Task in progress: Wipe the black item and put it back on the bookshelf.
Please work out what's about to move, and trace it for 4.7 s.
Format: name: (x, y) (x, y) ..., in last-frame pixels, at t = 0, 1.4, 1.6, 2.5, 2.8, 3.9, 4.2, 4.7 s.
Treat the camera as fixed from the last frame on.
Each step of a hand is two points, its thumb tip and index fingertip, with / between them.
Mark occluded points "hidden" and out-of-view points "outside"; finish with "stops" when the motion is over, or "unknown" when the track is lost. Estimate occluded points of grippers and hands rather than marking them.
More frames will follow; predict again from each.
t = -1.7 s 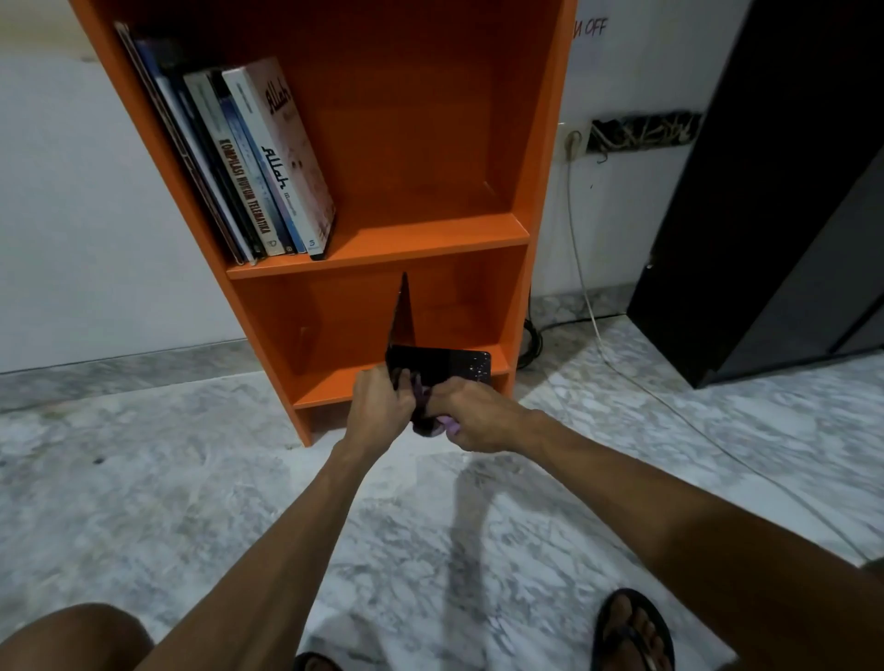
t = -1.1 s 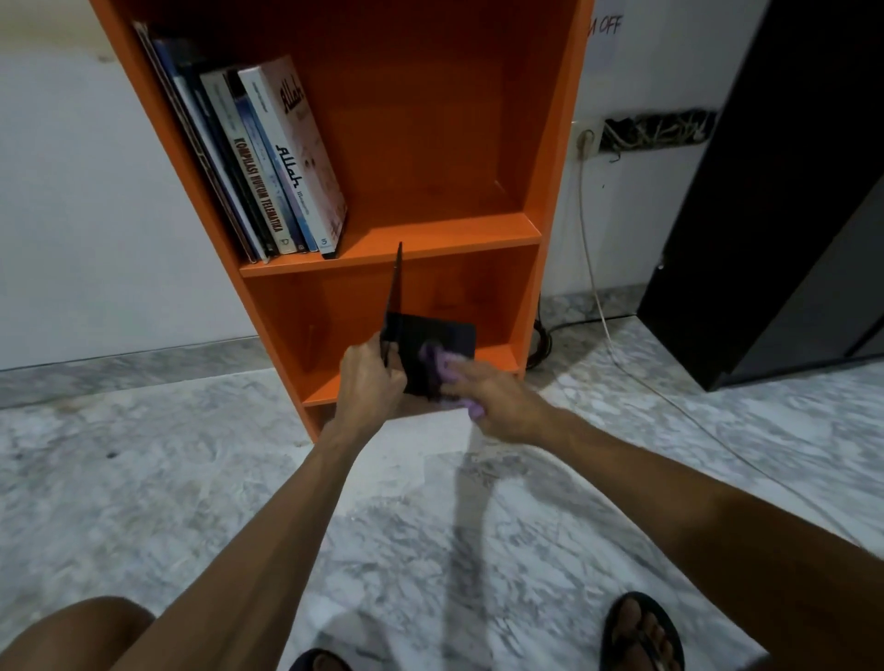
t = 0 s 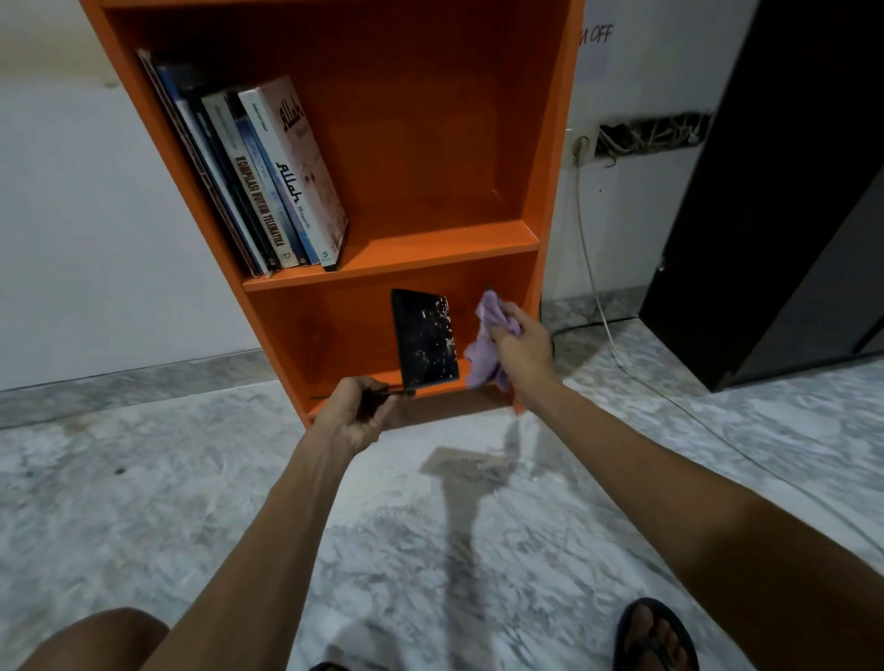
black metal bookend: (421, 346) (402, 352) (392, 325) (442, 339) (458, 339) (481, 337) (437, 376) (431, 372)
purple rag: (488, 342) (409, 308) (420, 377) (501, 384) (491, 389) (402, 325) (464, 310) (496, 342)
left hand: (385, 392)/(386, 386) (400, 384)/(410, 379) (377, 382)/(388, 370) (381, 336)/(400, 369) (369, 344)/(419, 366) (416, 349)/(408, 327) (403, 359)/(394, 343) (359, 353)/(398, 370)
right hand: (489, 317)/(487, 319) (427, 321)/(403, 304) (450, 391)/(425, 393) (453, 327)/(456, 317) (469, 323)/(480, 321) (427, 367)/(401, 338) (471, 324)/(454, 303) (488, 299)/(475, 301)

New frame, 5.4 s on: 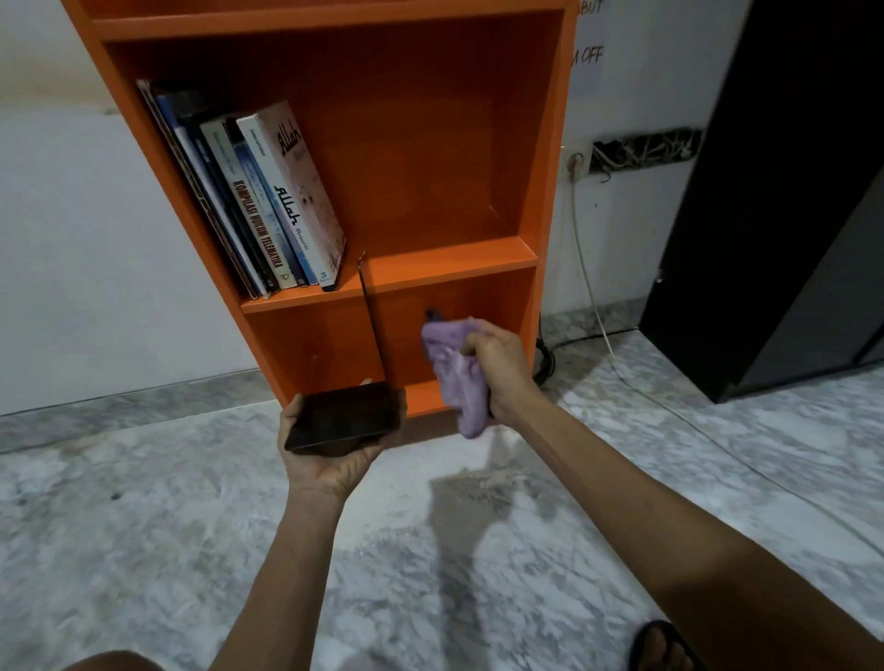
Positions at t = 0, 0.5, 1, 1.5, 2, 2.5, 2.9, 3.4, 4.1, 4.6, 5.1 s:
black metal bookend: (356, 407) (396, 401) (396, 347) (408, 346) (375, 347) (386, 251) (402, 195) (411, 201) (386, 236) (379, 244) (368, 210)
purple rag: (456, 368) (441, 324) (394, 371) (403, 435) (447, 397) (484, 229) (464, 243) (452, 237) stops
left hand: (315, 386)/(361, 371) (331, 392)/(371, 392) (341, 354)/(364, 353) (341, 353)/(357, 360) (323, 323)/(318, 329) (325, 228)/(352, 248) (343, 167)/(355, 186) (351, 186)/(376, 207) (325, 248)/(270, 250) (332, 231)/(285, 230) (322, 213)/(281, 214)
right hand: (464, 350)/(449, 345) (436, 297)/(429, 285) (417, 387)/(404, 386) (376, 406)/(355, 398) (444, 370)/(432, 383) (481, 206)/(482, 206) (476, 223)/(470, 223) (412, 205)/(417, 210) (402, 197)/(400, 190) (391, 210)/(391, 201) (374, 226)/(374, 230)

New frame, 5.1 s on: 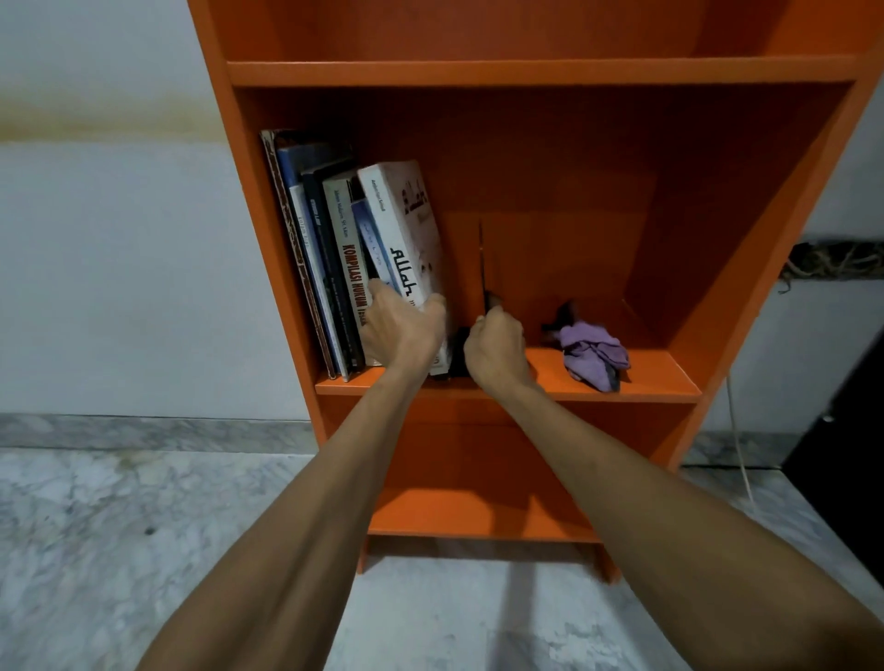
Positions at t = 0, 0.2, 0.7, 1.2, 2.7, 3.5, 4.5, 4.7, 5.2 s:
black metal bookend: (485, 293) (478, 292) (478, 296) (480, 295) (436, 288) (437, 289) (441, 288) (435, 288) (417, 288)
left hand: (433, 294)/(385, 287) (444, 290)/(397, 294) (389, 308)/(344, 264) (374, 275)/(340, 199) (364, 243)/(351, 250) (344, 296)/(295, 251) (350, 259)/(331, 268) (346, 254)/(328, 265) (380, 316)/(311, 306)
right hand: (489, 315)/(486, 317) (468, 330)/(476, 303) (468, 344)/(473, 333) (471, 340)/(477, 329) (435, 350)/(437, 329) (439, 348)/(440, 338) (445, 351)/(440, 338) (436, 354)/(434, 347) (410, 344)/(411, 320)

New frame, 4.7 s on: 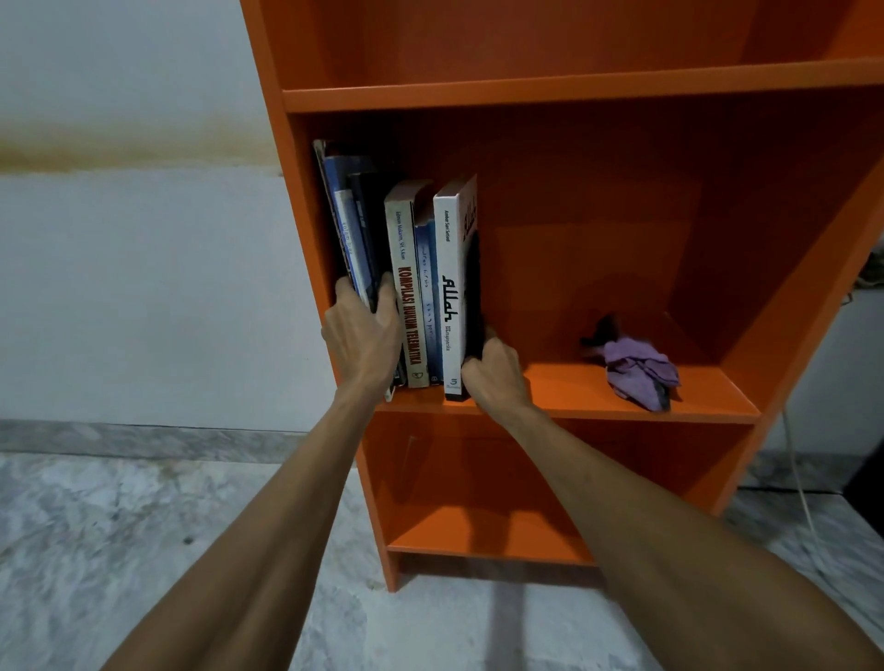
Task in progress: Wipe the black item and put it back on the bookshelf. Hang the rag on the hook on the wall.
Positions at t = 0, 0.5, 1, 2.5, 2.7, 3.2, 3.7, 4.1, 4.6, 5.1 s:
black metal bookend: (474, 304) (455, 304) (450, 308) (455, 296) (455, 296) (455, 296) (455, 296) hidden hidden hidden
purple rag: (638, 369) (638, 369) (638, 369) (638, 369) (601, 343) (585, 357) (561, 296) outside outside outside
row of books: (409, 279) (393, 276) (391, 274) stops
left hand: (387, 272)/(368, 283) (421, 333)/(352, 324) (419, 332)/(365, 327) (482, 375)/(444, 347) (529, 378)/(504, 355) (542, 367)/(541, 370) (493, 268)/(513, 275) outside outside outside
right hand: (474, 370)/(472, 363) (448, 361)/(447, 336) (427, 353)/(449, 341) (553, 375)/(537, 341) (611, 343)/(608, 320) (599, 365)/(586, 345) (612, 229)/(543, 209) outside outside outside

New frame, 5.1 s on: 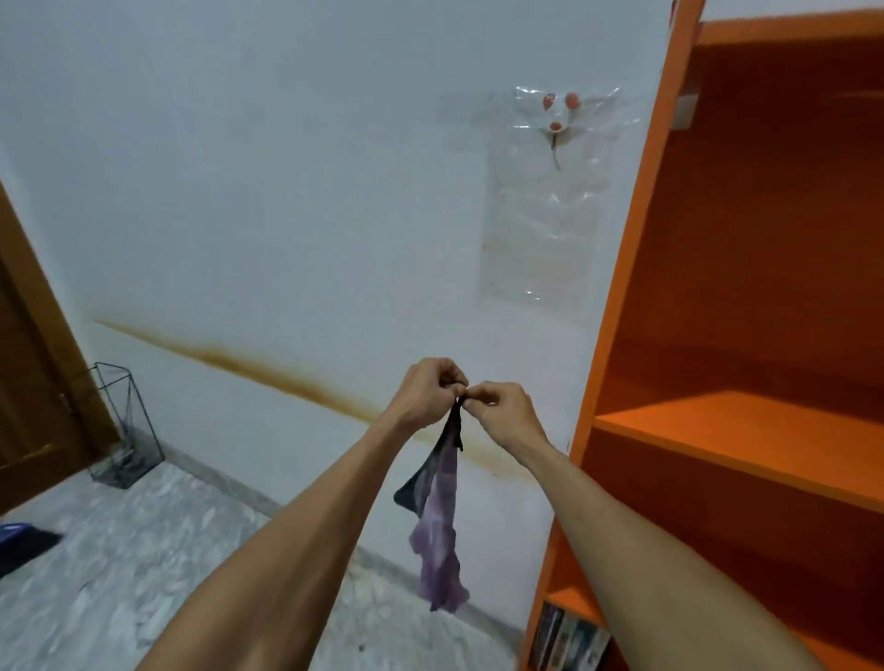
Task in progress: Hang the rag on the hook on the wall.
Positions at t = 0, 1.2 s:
purple rag: (438, 519) (516, 290)
left hand: (454, 388)/(463, 388) (532, 137)/(537, 133)
right hand: (468, 402)/(461, 397) (550, 148)/(543, 152)

